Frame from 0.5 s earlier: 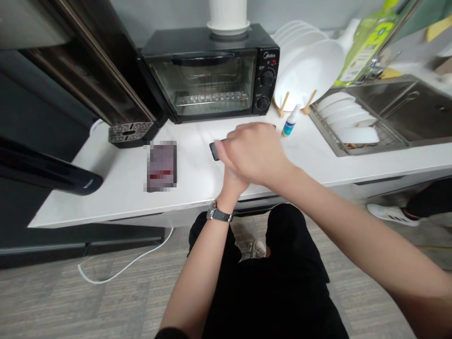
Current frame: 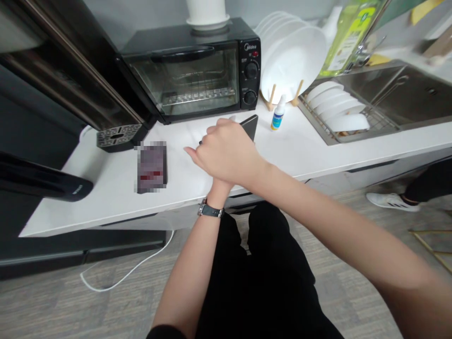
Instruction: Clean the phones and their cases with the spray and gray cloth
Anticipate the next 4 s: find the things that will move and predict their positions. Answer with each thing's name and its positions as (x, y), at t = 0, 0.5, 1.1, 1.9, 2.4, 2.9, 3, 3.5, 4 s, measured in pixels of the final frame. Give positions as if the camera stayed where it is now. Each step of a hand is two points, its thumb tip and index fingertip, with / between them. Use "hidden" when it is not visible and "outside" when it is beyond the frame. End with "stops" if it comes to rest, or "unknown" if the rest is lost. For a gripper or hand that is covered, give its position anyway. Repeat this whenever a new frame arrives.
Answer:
black smartphone: hidden (236, 140) (237, 144) hidden hidden (253, 153) (252, 154) (257, 159) (250, 162)
gray cleaning cloth: hidden (240, 136) (241, 142) hidden hidden (238, 161) (246, 160) (282, 152) (264, 157)

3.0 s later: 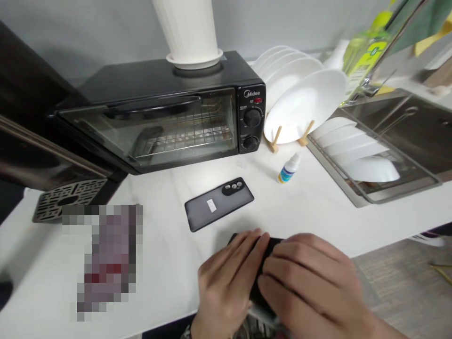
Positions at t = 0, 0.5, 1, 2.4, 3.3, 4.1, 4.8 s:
black smartphone: (267, 269) (266, 238) (258, 251) (253, 250) (262, 247) (257, 249) (254, 254)
gray cleaning cloth: (263, 315) (309, 249) (279, 240) (276, 232) (220, 260) (252, 247) (263, 223)
left hand: (259, 274)/(273, 246) (243, 252)/(262, 228) (259, 272)/(249, 227) (231, 277)/(209, 232) (229, 284)/(207, 236) (231, 278)/(213, 236) (234, 282)/(213, 237)
right hand: (244, 301)/(246, 306) (323, 224)/(307, 236) (283, 243)/(273, 233) (285, 260)/(280, 229) (224, 318)/(223, 269) (280, 296)/(273, 257) (282, 262)/(275, 230)

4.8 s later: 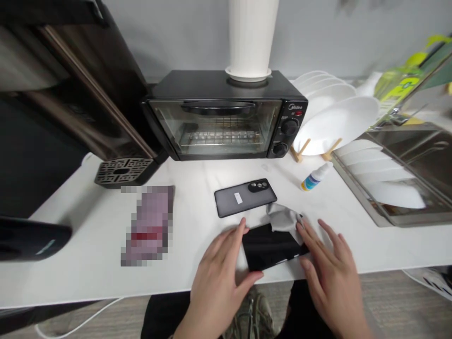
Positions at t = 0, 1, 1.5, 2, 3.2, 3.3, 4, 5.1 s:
gray cleaning cloth: (285, 219) (258, 248) (246, 249) (242, 249) (269, 243) (284, 225) (251, 230) (255, 222)
left hand: (251, 268)/(243, 220) (243, 264)/(239, 219) (241, 266)/(239, 222) (241, 263)/(239, 221) (242, 263)/(238, 219) (243, 263)/(239, 218) (239, 262)/(238, 219) (239, 261)/(237, 220)
right hand: (299, 257)/(297, 226) (283, 289)/(281, 256) (260, 301)/(260, 262) (255, 299)/(254, 262) (288, 278)/(286, 246) (298, 264)/(297, 234) (252, 275)/(256, 238) (254, 266)/(256, 234)

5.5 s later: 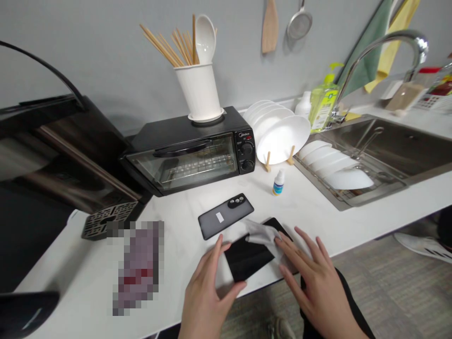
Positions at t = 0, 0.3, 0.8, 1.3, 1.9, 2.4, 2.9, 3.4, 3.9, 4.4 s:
black smartphone: (256, 250) (258, 247) (260, 245) (257, 241) (256, 241) (258, 239) (248, 241) (249, 241) (245, 249) (280, 250)
gray cleaning cloth: (263, 234) (228, 263) (227, 262) (229, 241) (226, 259) (225, 253) (229, 235) (294, 210) (288, 209) (288, 209)
translucent dark phone case with white sticker: (225, 216) (225, 216) (225, 216) (225, 216) (225, 216) (225, 216) (225, 216) (225, 216) (225, 224) (220, 240)
left hand: (234, 276)/(220, 235) (230, 281)/(219, 238) (231, 281)/(219, 238) (228, 275)/(219, 236) (230, 274)/(217, 236) (228, 272)/(216, 235) (225, 270)/(211, 236) (218, 264)/(213, 234) (215, 241)/(215, 221) (195, 249)/(202, 235)
right hand: (279, 268)/(273, 241) (238, 316)/(229, 278) (235, 306)/(228, 269) (230, 287)/(230, 248) (231, 309)/(226, 266) (230, 298)/(227, 256) (228, 294)/(230, 251) (309, 227)/(306, 210) (254, 265)/(246, 227) (289, 265)/(278, 229)

